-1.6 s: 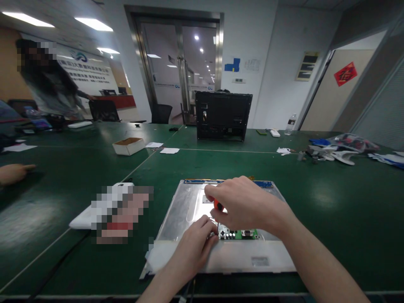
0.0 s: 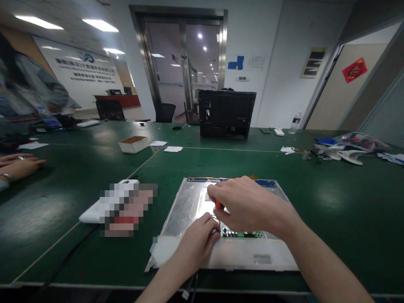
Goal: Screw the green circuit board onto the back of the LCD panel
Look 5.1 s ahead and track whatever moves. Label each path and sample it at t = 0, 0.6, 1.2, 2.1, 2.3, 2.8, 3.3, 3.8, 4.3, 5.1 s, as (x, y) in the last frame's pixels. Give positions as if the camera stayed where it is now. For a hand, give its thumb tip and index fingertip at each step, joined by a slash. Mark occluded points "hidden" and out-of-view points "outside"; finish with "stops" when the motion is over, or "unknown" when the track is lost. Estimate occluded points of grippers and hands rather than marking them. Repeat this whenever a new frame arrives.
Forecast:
orange and black screwdriver: (219, 206) (221, 206) (221, 206) (221, 206) (220, 205) (221, 206) (219, 207) (220, 204) (221, 203) (227, 196)
right hand: (218, 210)/(218, 206) (219, 211)/(220, 204) (217, 211)/(219, 207) (220, 209)/(218, 204) (218, 209)/(217, 204) (217, 213)/(217, 208) (220, 211)/(216, 207) (217, 209)/(217, 205) (217, 209)/(220, 203) (224, 200)/(225, 194)

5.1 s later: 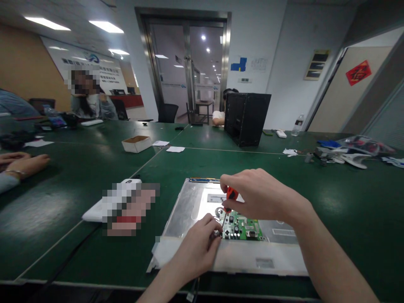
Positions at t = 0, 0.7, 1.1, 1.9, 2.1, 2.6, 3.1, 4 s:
orange and black screwdriver: (230, 198) (286, 200) (284, 217) (263, 212) (264, 212) (262, 211) (255, 173) (247, 175)
small screw: hidden (226, 200) (226, 200) (226, 200) (226, 200) (225, 196) (223, 189) (240, 196)
left hand: (216, 239)/(222, 237) (209, 224)/(211, 209) (205, 227)/(204, 207) (196, 210)/(194, 204) (202, 198)/(202, 195) (209, 196)/(211, 199) (210, 193)/(213, 196) (236, 199)/(237, 200)
right hand: (227, 202)/(228, 196) (291, 204)/(284, 204) (285, 220)/(279, 218) (267, 216)/(261, 216) (268, 216)/(261, 215) (267, 218)/(261, 216) (259, 176)/(254, 178) (250, 176)/(248, 181)

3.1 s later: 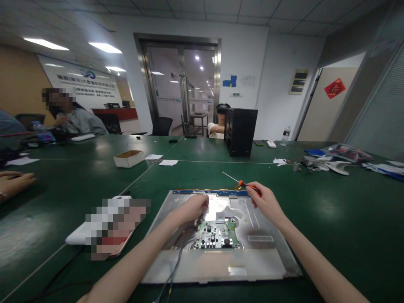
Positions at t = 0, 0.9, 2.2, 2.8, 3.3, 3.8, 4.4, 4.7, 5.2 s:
orange and black screwdriver: (244, 185) (237, 187) (246, 186) (250, 185) (244, 192) (243, 193) (240, 195) stops
small screw: (207, 205) (223, 210) (230, 220) stops
left hand: (202, 207)/(205, 210) (227, 212)/(228, 213) (229, 220)/(232, 223) stops
right hand: (247, 188)/(243, 190) (240, 188)/(238, 193) (249, 181)/(251, 186) (252, 179)/(254, 178) (243, 189)/(247, 177) (241, 192)/(244, 178) (238, 195)/(241, 181) stops

